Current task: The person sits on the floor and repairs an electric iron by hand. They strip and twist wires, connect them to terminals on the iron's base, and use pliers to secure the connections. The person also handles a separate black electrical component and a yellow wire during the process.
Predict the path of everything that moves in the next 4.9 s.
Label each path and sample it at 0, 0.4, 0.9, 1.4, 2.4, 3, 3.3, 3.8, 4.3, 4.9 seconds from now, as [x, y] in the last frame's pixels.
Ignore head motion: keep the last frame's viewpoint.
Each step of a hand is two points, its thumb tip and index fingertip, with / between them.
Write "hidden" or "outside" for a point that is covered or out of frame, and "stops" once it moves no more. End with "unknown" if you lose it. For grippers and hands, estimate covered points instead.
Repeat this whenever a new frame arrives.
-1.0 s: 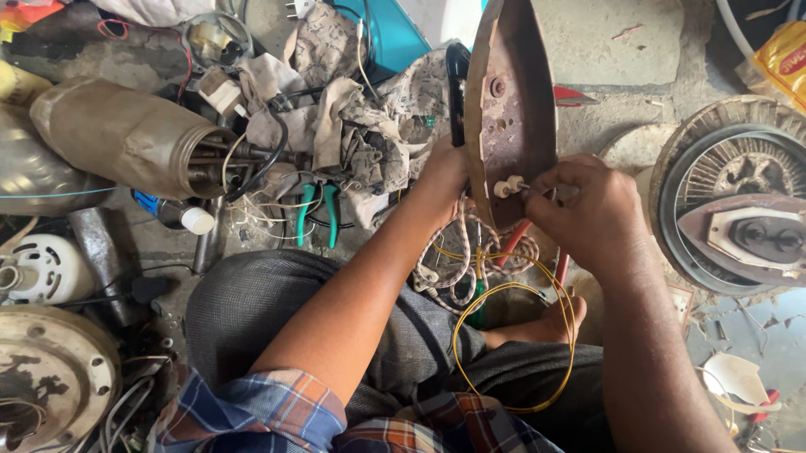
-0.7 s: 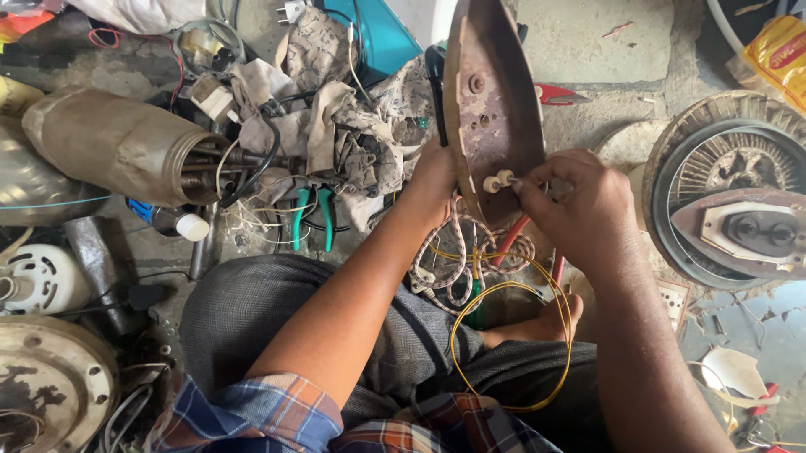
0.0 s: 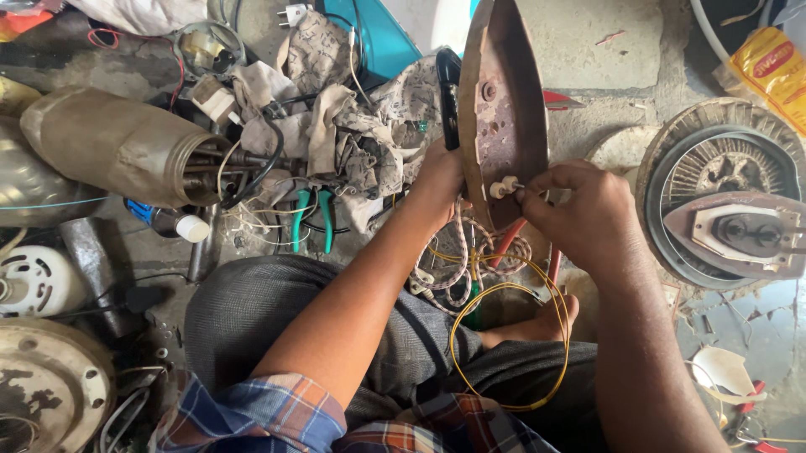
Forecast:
brown iron cover with black handle: [501, 113] [515, 118] [483, 113] [471, 108] [468, 110] [461, 114] [461, 115] [464, 112] [481, 109] [490, 105]
left hand: [474, 142]/[486, 146] [485, 137]/[488, 154] [461, 133]/[477, 127] [480, 136]/[506, 120] [466, 130]/[484, 124] [460, 135]/[485, 131] [459, 133]/[486, 130] [463, 138]/[473, 127] [476, 128]/[482, 108] [468, 127]/[485, 120]
right hand: [526, 201]/[537, 186] [522, 209]/[535, 191] [611, 186]/[606, 169] [634, 178]/[617, 166] [576, 172]/[575, 154] [576, 177]/[578, 157] [573, 177]/[576, 157] [617, 170]/[624, 159] [529, 185]/[533, 171] [526, 187]/[539, 172]

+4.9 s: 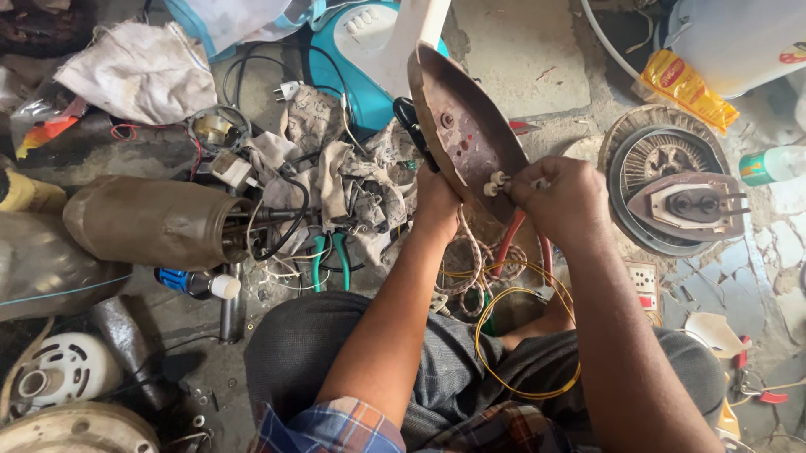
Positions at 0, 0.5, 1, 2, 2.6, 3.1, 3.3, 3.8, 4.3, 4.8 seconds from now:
brown iron cover with black handle: [466, 136] [471, 138] [474, 134] [473, 133] [477, 136] [478, 141] [477, 142] [479, 141] [458, 128] [477, 185]
right hand: [514, 192]/[521, 179] [517, 191]/[523, 183] [525, 193]/[532, 186] [524, 199]/[533, 191] [530, 198]/[536, 194] [529, 196]/[535, 189] [529, 196]/[535, 194] [528, 197]/[533, 193] [512, 290]/[519, 288] [486, 324]/[503, 307]

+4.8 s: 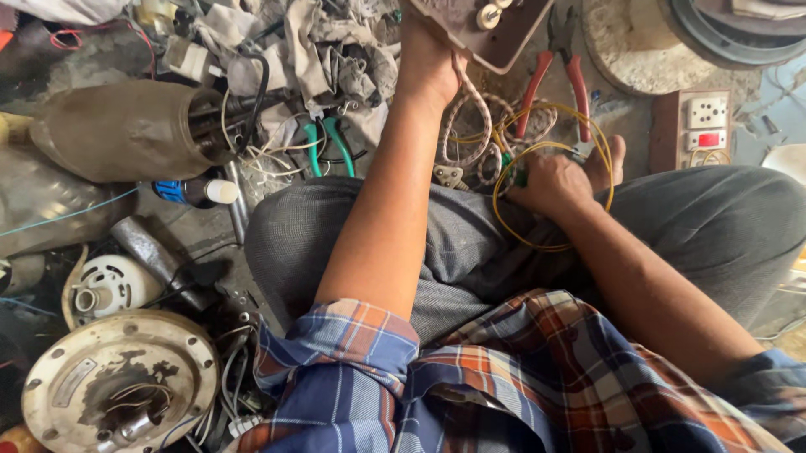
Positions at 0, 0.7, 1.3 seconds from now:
brown iron cover with black handle: [481, 20] [494, 2] outside
green-handled screwdriver: [510, 174] [792, 84] outside
left hand: outside [475, 3]/outside outside
right hand: [512, 194]/[531, 173] [726, 100]/[752, 74] outside

